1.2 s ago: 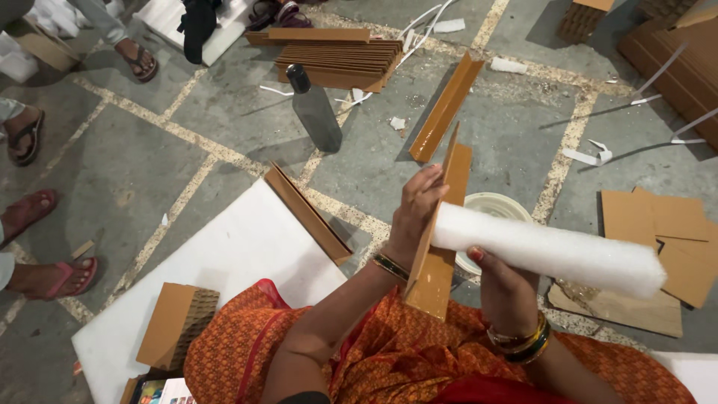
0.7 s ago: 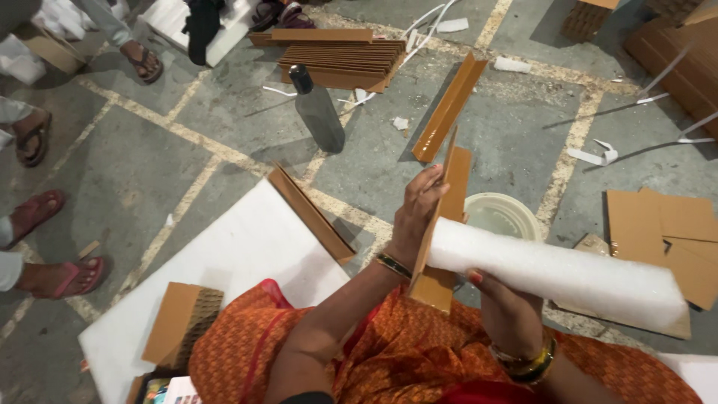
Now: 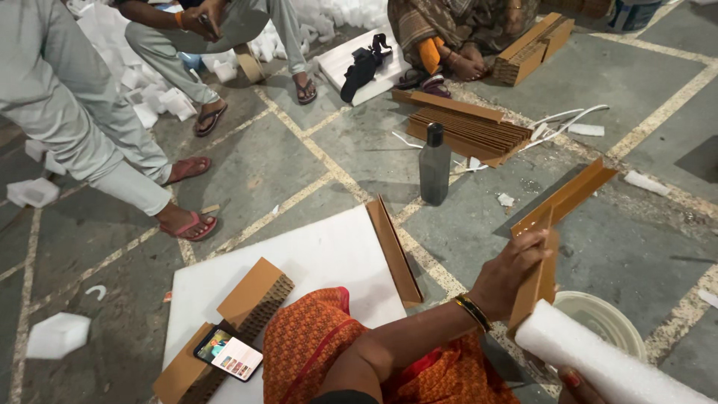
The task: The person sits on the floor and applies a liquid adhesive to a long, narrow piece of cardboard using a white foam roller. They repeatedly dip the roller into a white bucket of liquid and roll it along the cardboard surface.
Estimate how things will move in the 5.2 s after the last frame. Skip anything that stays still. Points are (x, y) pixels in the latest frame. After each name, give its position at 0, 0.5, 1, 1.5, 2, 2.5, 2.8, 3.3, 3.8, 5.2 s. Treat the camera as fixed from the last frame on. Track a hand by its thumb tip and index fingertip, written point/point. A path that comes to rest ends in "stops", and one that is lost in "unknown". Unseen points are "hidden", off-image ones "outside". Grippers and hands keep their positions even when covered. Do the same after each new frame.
long white foam block: (611, 365) (641, 374) (674, 368) (634, 390) outside (670, 301) (647, 303) (639, 342) outside (652, 319)
brown cardboard angle strip: (536, 281) (529, 284) (532, 318) (527, 289) (524, 286) (533, 302) (531, 298) (532, 287) (537, 314) (535, 304)
left hand: (550, 287)/(547, 250) (546, 281)/(540, 244) (566, 308)/(560, 285) (564, 289)/(550, 250) (562, 289)/(554, 255) (547, 290)/(559, 278) (545, 289)/(556, 276) (551, 291)/(554, 263) (567, 314)/(572, 287) (552, 296)/(566, 280)
right hand: (533, 324)/(553, 304) (592, 338)/(618, 324) (575, 341)/(592, 327) (534, 365)/(551, 335) (573, 389)/(585, 354) (567, 333)/(579, 312) (554, 343)/(564, 318) (544, 391)/(545, 368) (607, 332)/(619, 313) (556, 357)/(555, 340)

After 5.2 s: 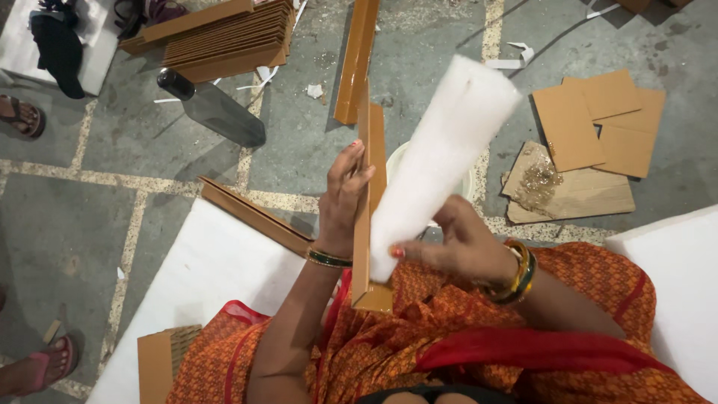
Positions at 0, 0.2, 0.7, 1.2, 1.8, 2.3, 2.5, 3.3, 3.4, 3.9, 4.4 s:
long white foam block: (440, 163) (453, 211) (611, 41) (489, 174) (543, 85) (549, 77) (541, 73) outside outside (702, 89) (519, 116)
brown cardboard angle strip: (370, 202) (365, 196) (346, 207) (300, 190) (225, 164) (268, 134) (286, 116) (295, 104) stops
left hand: (378, 184)/(373, 169) (385, 183)/(373, 159) (400, 210)/(370, 172) (354, 199)/(302, 142) (220, 161)/(203, 161) (251, 140)/(246, 153) (270, 121)/(270, 125) (478, 190)/(467, 174) (569, 291)/(565, 275) outside (339, 182)/(311, 161)
right hand: (395, 252)/(387, 238) (411, 298)/(398, 257) (517, 106)/(534, 80) (456, 149)/(476, 118) (490, 108)/(522, 81) (464, 102)/(485, 84) (462, 101)/(482, 80) (479, 42)/(514, 0) (480, 14)/outside (572, 184)/(604, 145) (464, 171)/(470, 152)

